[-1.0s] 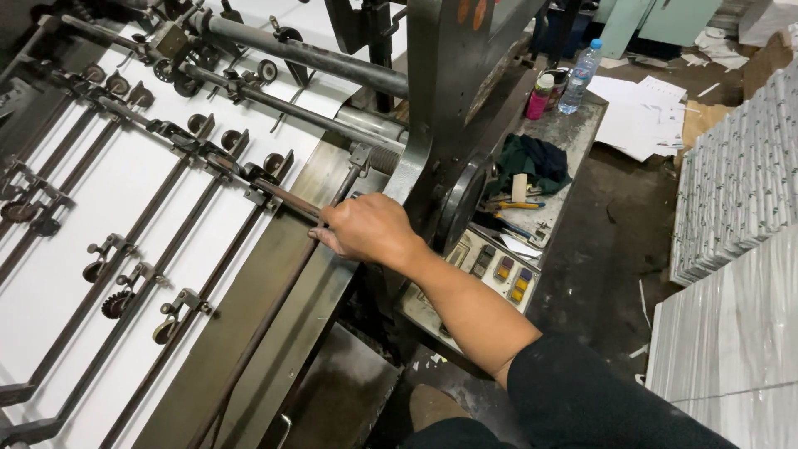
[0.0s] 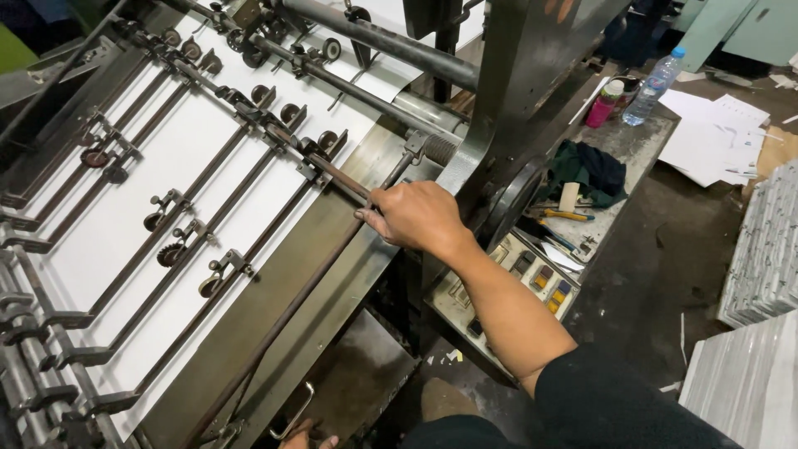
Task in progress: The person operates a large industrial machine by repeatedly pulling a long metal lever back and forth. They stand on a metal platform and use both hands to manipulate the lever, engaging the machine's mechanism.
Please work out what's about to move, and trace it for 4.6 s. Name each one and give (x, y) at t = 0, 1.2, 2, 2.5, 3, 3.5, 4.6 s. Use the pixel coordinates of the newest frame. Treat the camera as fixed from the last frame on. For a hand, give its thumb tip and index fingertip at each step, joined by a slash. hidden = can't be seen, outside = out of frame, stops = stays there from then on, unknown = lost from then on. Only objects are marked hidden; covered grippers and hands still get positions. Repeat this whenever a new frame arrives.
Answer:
right hand: (359, 215)/(387, 210) (381, 200)/(406, 194) (400, 194)/(428, 207) (381, 201)/(405, 203) (392, 194)/(414, 194) stops

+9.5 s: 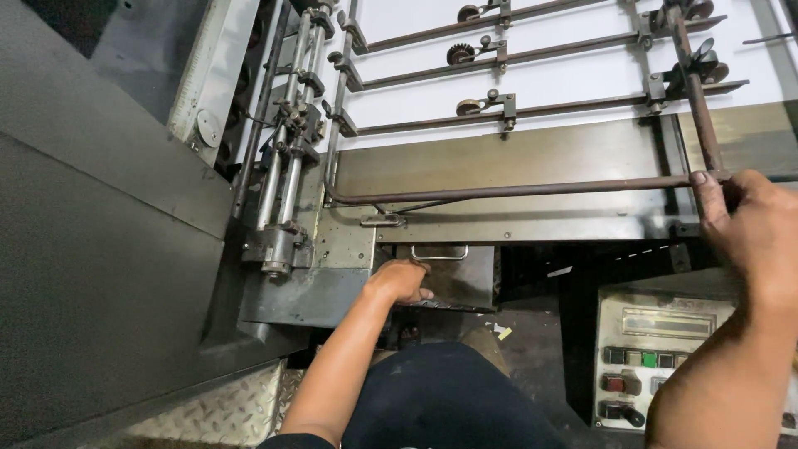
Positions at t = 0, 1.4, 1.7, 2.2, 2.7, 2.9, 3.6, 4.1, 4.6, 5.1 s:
left hand: (430, 297)/(425, 271) (428, 293)/(421, 266) (429, 292)/(421, 269) (438, 328)/(426, 309) (414, 395)/(399, 382) (404, 384)/(390, 369) (443, 289)/(440, 272) (428, 308)/(426, 279) (425, 288)/(417, 259) (420, 285)/(412, 257)
right hand: (705, 181)/(728, 200) (703, 186)/(717, 204) (698, 182)/(714, 197) (694, 188)/(728, 209) (692, 193)/(734, 212) (688, 194)/(729, 210) (692, 195)/(730, 211) (696, 179)/(730, 187) (689, 171)/(719, 176) (695, 168)/(720, 175)

